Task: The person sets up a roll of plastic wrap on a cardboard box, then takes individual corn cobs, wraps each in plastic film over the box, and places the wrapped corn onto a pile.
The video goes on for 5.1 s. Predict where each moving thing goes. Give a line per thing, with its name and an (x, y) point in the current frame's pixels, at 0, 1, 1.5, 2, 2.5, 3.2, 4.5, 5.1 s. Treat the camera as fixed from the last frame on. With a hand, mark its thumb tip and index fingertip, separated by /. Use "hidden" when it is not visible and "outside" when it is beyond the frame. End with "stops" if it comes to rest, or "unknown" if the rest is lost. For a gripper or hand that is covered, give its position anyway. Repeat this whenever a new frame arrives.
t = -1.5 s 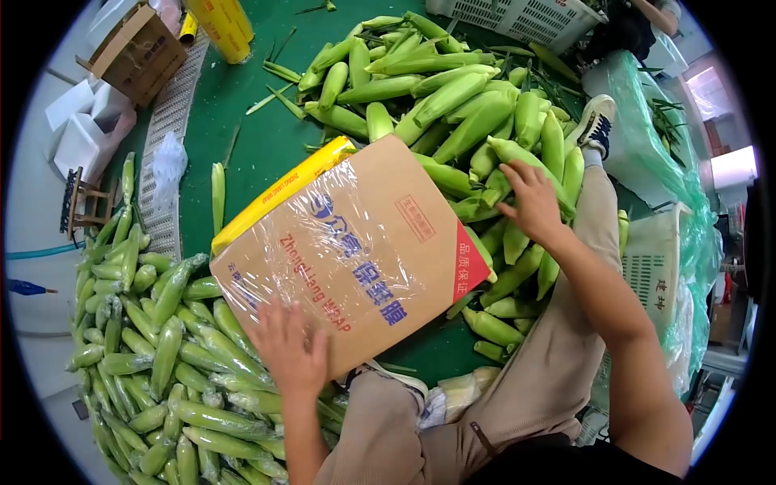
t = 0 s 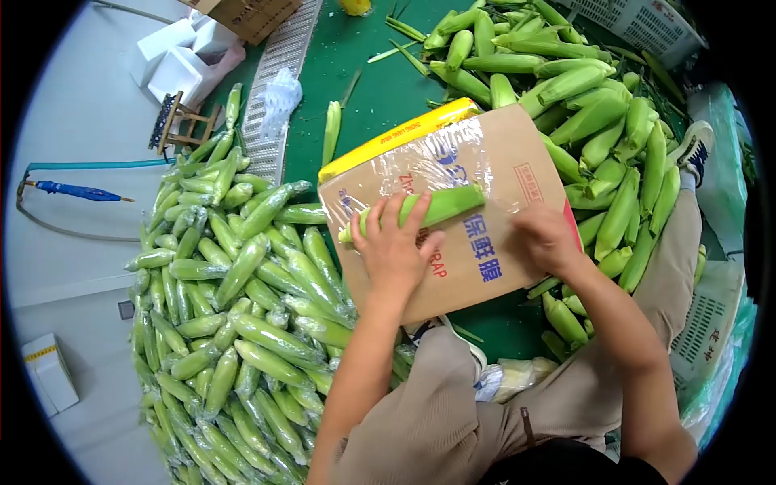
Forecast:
green corn cob in husk: (415, 212) (421, 235) (380, 199) (416, 235) (500, 338) (450, 333) hidden hidden
large green corn cob in husk: hidden hidden hidden hidden hidden hidden (627, 151) (437, 212)
clear plastic wrap film: (406, 182) (411, 203) (407, 164) (403, 190) (418, 204) (415, 196) stops
left hand: (439, 237)/(426, 197) (345, 277)/(345, 274) (355, 160)/(335, 144) (421, 251)/(410, 213) (472, 364)/(475, 340) (425, 362)/(420, 317) (425, 286)/(412, 255) (437, 235)/(441, 185)
right hand: (520, 233)/(513, 222) (470, 249)/(458, 211) (415, 218)/(408, 168) (428, 250)/(436, 215) (421, 241)/(395, 209) (530, 304)/(525, 290) (644, 168)/(653, 140) (541, 251)/(518, 219)

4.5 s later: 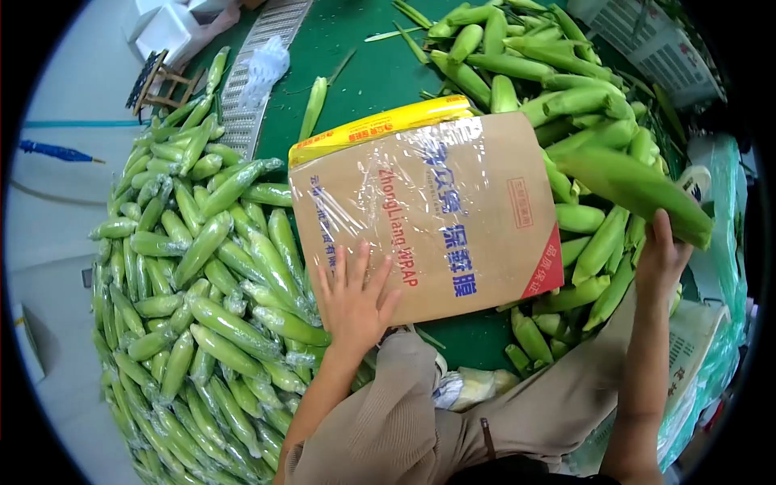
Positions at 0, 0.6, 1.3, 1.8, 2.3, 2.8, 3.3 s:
large green corn cob in husk: (633, 189) (417, 218) (397, 216) (392, 210) (382, 221) (355, 201) (426, 263)
clear plastic wrap film: (394, 194) (394, 194) (394, 174) (396, 189) (384, 170) (388, 167) (383, 186)
left hand: (394, 293)/(383, 259) (414, 241)/(426, 189) (392, 252)/(373, 218) (314, 267)/(313, 267) (363, 197)/(342, 165) (387, 253)/(369, 203) (402, 299)/(398, 253)
right hand: (647, 211)/(662, 184) (522, 273)/(504, 237) (435, 229)/(428, 188) (452, 237)/(442, 197) (403, 227)/(408, 171) (399, 227)/(388, 170) (389, 231)/(369, 175)

